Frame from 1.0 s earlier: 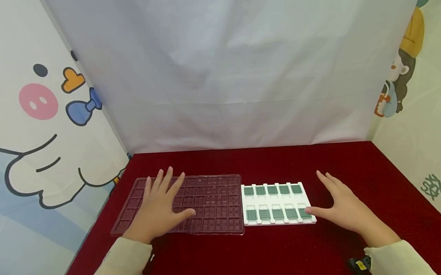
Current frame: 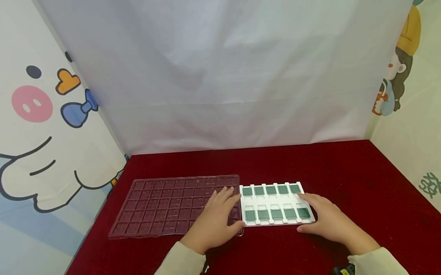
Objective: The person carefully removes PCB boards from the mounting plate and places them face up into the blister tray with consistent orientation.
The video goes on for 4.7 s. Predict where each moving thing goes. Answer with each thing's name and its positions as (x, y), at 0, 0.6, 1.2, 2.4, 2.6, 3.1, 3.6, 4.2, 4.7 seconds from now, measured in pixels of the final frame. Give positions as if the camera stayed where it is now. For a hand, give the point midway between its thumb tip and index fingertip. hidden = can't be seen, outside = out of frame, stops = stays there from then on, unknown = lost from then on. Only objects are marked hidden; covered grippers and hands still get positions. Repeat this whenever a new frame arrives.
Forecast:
left hand: (238, 204) (247, 210) stops

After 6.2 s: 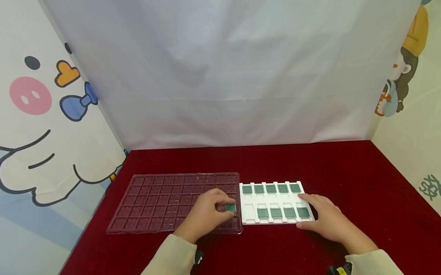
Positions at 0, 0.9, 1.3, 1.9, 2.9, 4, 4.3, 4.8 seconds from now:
small green square PCB: (231, 208) (232, 219) (235, 220) (241, 217) (233, 222) hidden hidden hidden
left hand: (231, 204) (233, 215) (236, 217) (241, 214) (233, 219) (243, 209) (248, 208) (258, 205)

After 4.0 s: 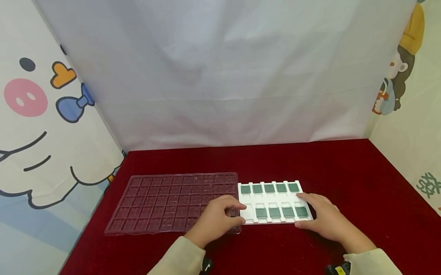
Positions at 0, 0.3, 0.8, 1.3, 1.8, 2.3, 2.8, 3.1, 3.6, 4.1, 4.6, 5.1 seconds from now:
left hand: (241, 209) (247, 208) (256, 205) (262, 204) (261, 205) (256, 206) (257, 209) (258, 210) (258, 210) (258, 210) (259, 209) (258, 205)

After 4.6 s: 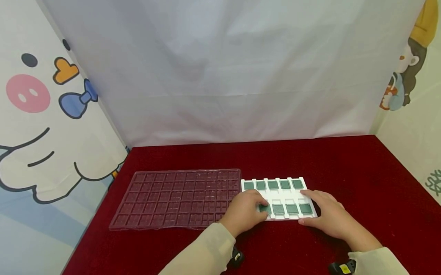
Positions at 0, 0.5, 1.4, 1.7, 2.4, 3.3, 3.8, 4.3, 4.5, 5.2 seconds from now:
small green square PCB: (265, 209) (265, 203) (251, 206) (245, 206) (231, 207) (220, 211) (219, 213) (221, 218) stops
left hand: (262, 205) (261, 201) (249, 203) (244, 204) (231, 203) (220, 208) (219, 210) (221, 214) stops

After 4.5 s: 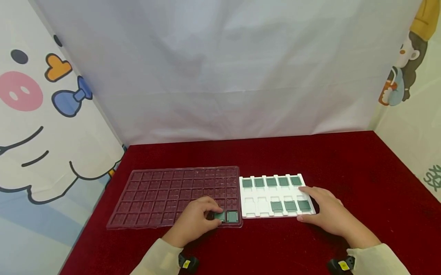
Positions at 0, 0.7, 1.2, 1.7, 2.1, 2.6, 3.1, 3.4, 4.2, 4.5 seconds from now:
left hand: (220, 213) (220, 212) (223, 209) (232, 204) (242, 202) (254, 201) (266, 200) (272, 201) stops

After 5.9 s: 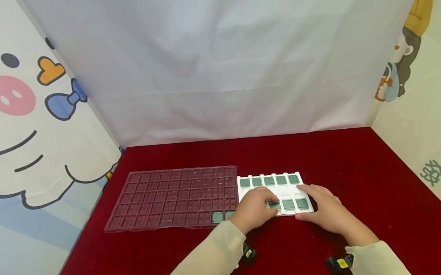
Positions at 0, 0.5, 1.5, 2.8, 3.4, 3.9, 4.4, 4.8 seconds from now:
small green square PCB: (274, 205) (275, 205) (278, 204) (268, 206) (250, 206) (237, 206) (224, 208) (214, 208)
left hand: (271, 202) (271, 202) (275, 200) (265, 202) (248, 202) (236, 202) (224, 204) (213, 204)

